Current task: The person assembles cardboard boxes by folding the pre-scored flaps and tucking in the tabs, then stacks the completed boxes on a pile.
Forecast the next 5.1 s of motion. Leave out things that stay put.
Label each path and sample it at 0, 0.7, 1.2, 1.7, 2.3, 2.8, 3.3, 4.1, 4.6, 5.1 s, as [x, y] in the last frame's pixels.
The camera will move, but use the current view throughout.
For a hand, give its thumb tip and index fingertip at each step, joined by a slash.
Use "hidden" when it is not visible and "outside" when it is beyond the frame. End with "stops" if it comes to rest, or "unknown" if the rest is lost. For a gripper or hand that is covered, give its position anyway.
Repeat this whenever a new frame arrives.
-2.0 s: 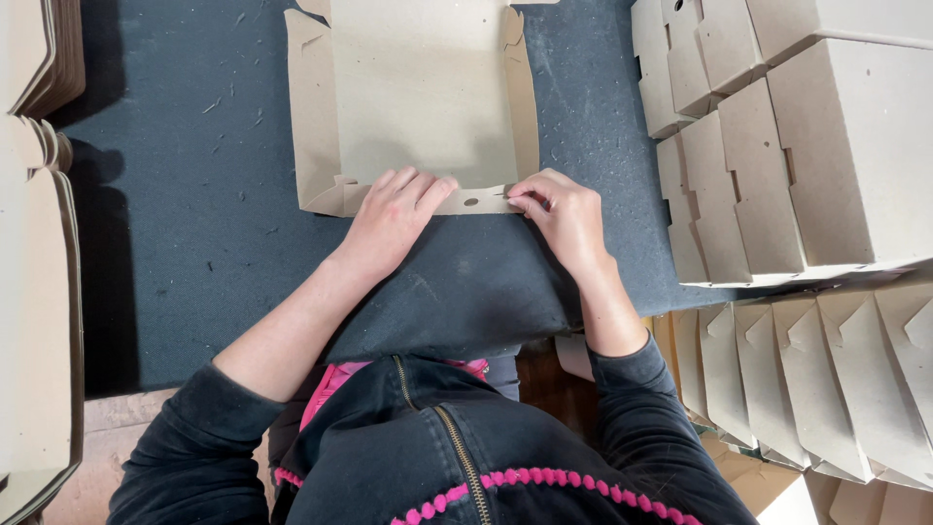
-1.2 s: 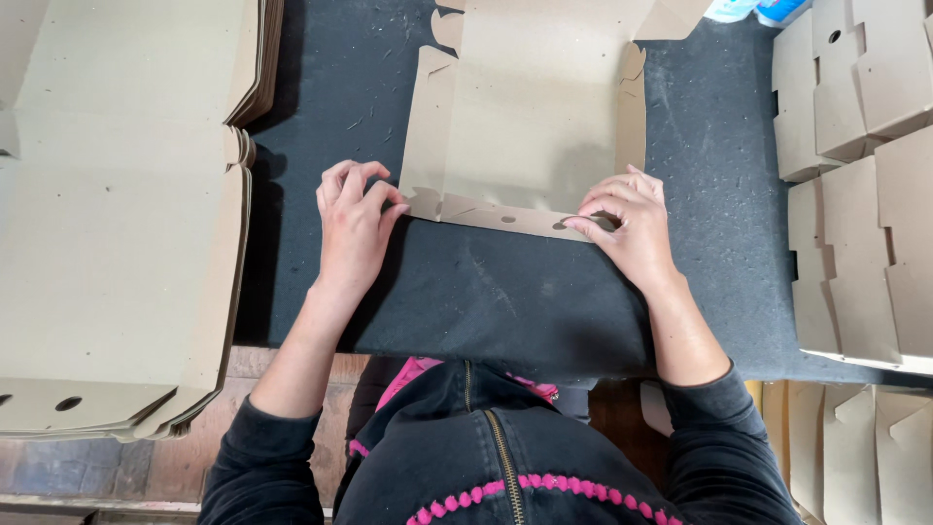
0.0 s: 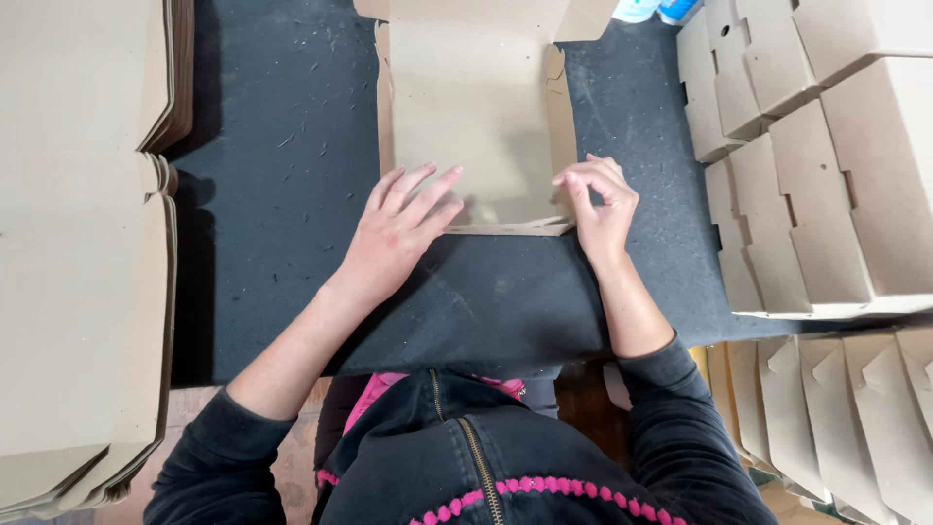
brown cardboard box: [474, 95] [461, 83] [523, 87] [507, 94] [510, 97] [514, 96] [483, 97] [442, 109] [435, 112] [435, 112]
left hand: [444, 226]/[452, 208] [488, 257]/[475, 219] [404, 187]/[412, 185] [423, 193]/[418, 183] [413, 182]/[419, 180] [420, 173]/[423, 177] [379, 167]/[376, 176] [515, 188]/[512, 170] [505, 168]/[503, 164] [510, 179]/[511, 175]
right hand: [564, 173]/[556, 186] [596, 73]/[591, 75] [594, 165]/[592, 171] [539, 155]/[543, 163] [532, 162]/[532, 167] [501, 166]/[505, 172] [505, 194]/[508, 190] [682, 193]/[688, 146] [708, 161]/[703, 161] [656, 158]/[648, 165]

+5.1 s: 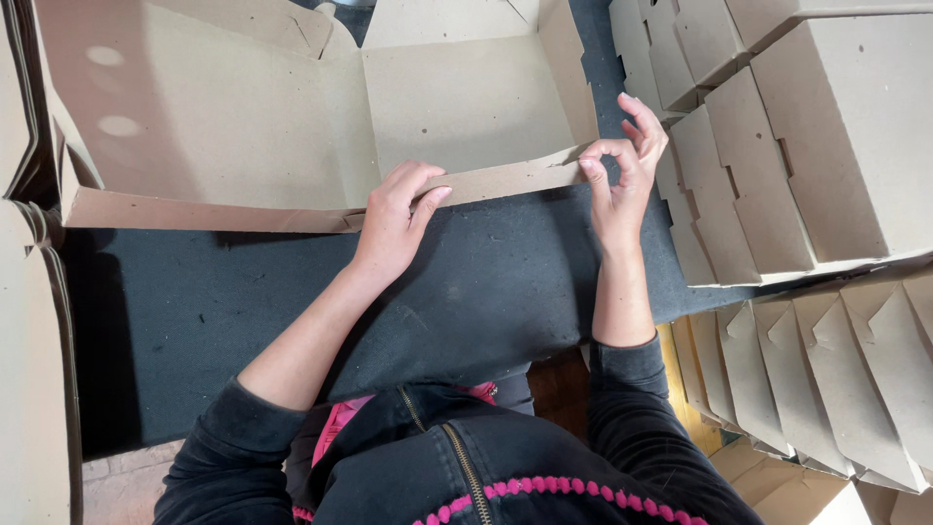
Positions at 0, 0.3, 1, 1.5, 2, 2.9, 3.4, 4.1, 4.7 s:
brown cardboard box: [350, 124] [348, 127] [435, 123] [470, 128] [411, 116] [318, 97] [329, 92] [360, 89] [415, 82]
left hand: [443, 187]/[445, 181] [441, 189]/[443, 184] [399, 29]/outside unknown
right hand: [589, 152]/[584, 158] [588, 150]/[588, 153] [709, 99]/[743, 53] [824, 37]/outside [402, 301]/[395, 166] [447, 175]/[479, 186] [450, 172]/[480, 183] [470, 169]/[490, 176] [426, 211]/[419, 168]

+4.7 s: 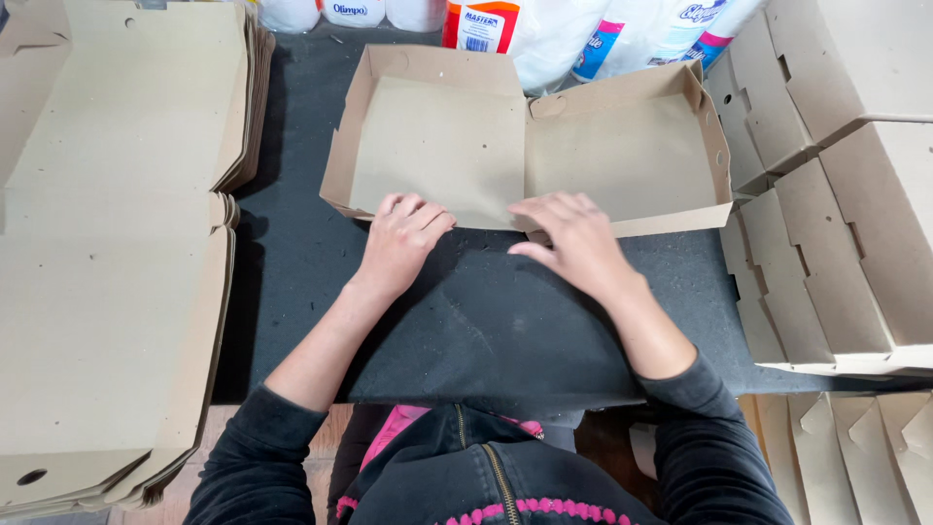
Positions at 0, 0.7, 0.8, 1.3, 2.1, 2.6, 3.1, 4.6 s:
brown cardboard box: [525, 146] [530, 146] [530, 147] [535, 152] [533, 154] [531, 154] [489, 154] [507, 175]
left hand: [450, 221]/[445, 224] [362, 182]/[349, 180] [345, 173]/[332, 174] [346, 172]/[341, 171] [386, 200]/[372, 194] [371, 170]/[319, 162] [377, 63]/[292, 41] [417, 203]/[419, 163]
right hand: [516, 248]/[517, 212] [508, 211]/[521, 216] [512, 209]/[525, 213] [524, 203]/[537, 210] [505, 218]/[518, 222] [491, 222]/[498, 222] [680, 175]/[689, 158] [609, 212]/[601, 183]

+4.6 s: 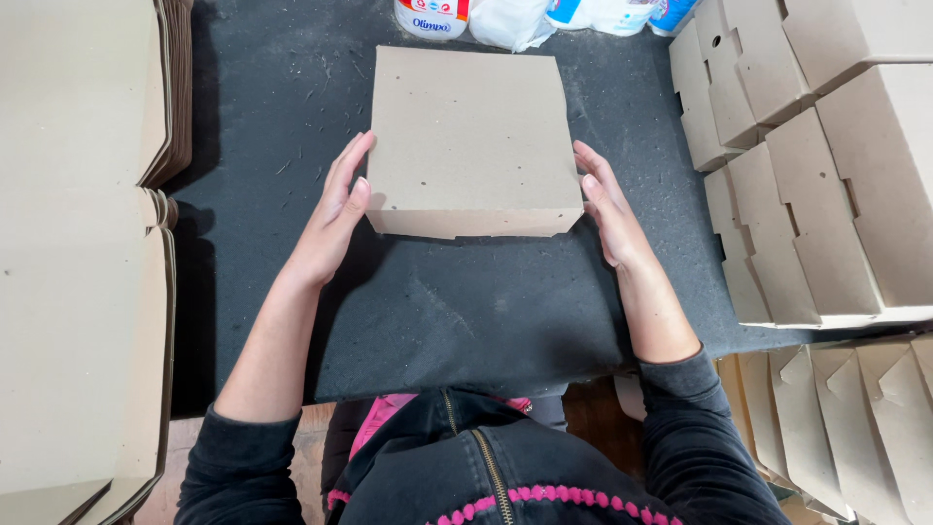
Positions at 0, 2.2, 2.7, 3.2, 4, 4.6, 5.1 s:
brown cardboard box: [70, 207] [70, 207] [70, 207] [70, 207] [70, 207] outside outside
left hand: [370, 183]/[371, 132] [352, 155]/[301, 110] [353, 158]/[305, 110] [358, 152]/[294, 103] outside outside outside

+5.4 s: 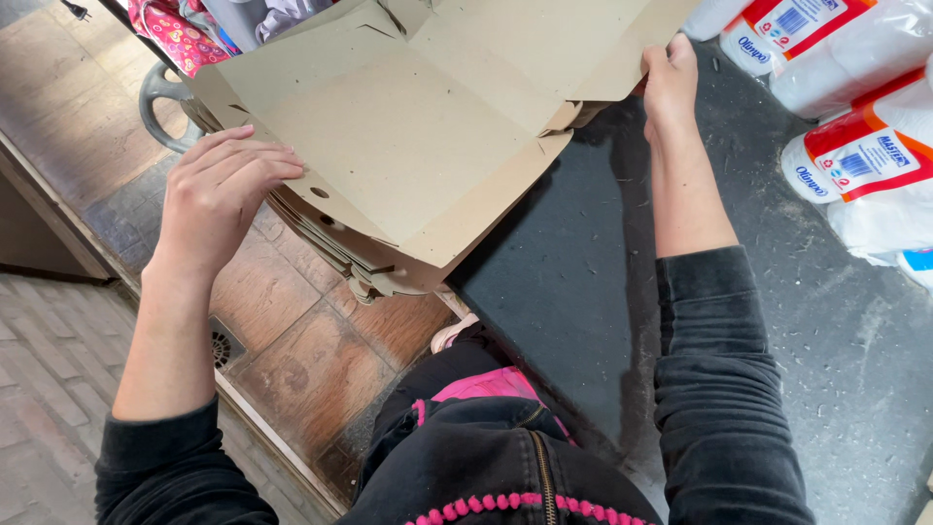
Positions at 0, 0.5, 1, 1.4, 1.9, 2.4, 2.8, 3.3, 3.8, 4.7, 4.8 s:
brown cardboard box: [445, 95] [647, 145] [787, 240] [753, 237] [716, 257] [716, 254] [716, 252] [726, 245] [716, 248] [714, 238] [706, 227]
left hand: [287, 166]/[295, 176] [516, 285]/[531, 297] [675, 326]/[674, 347] [692, 331]/[725, 354] [745, 358]/[751, 361] [742, 358]/[750, 360] [745, 361]/[747, 360] [663, 263]/[707, 281] [672, 284]/[667, 276] [672, 272]/[678, 273] [665, 222]/[672, 223]
right hand: [655, 56]/[651, 48] outside outside outside [848, 474]/[852, 450] [822, 425]/[825, 421] [813, 411]/[814, 408] [771, 377]/[790, 377] [765, 377]/[777, 380] [900, 390]/outside [901, 379]/outside

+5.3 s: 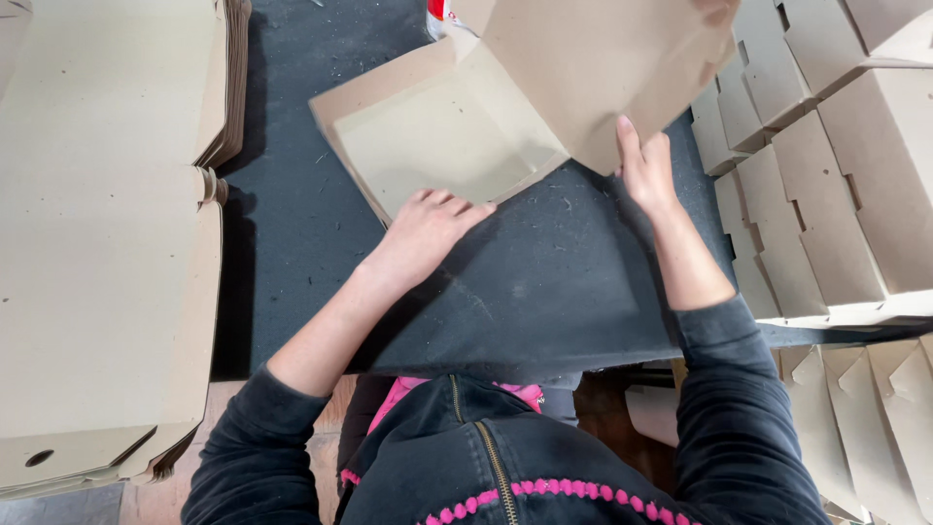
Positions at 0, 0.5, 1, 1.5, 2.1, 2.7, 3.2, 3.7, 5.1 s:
brown cardboard box: [525, 102] [552, 111] [552, 116] [546, 113] [534, 110] [443, 145] [441, 147] [436, 135] [447, 132]
left hand: [464, 232]/[492, 205] [437, 195]/[456, 176] [446, 193]/[457, 177] [457, 199]/[463, 179] [456, 184]/[466, 182] [334, 185]/[334, 198] [494, 239]/[511, 207] [507, 195]/[508, 183] [538, 140]/[543, 143]
right hand: [626, 120]/[608, 139] [580, 184]/[610, 160] [570, 186]/[582, 176] [551, 171]/[554, 170] [521, 169]/[531, 169] [589, 186]/[580, 179] [657, 162]/[651, 137] [665, 173]/[663, 174] [659, 160]/[659, 138]

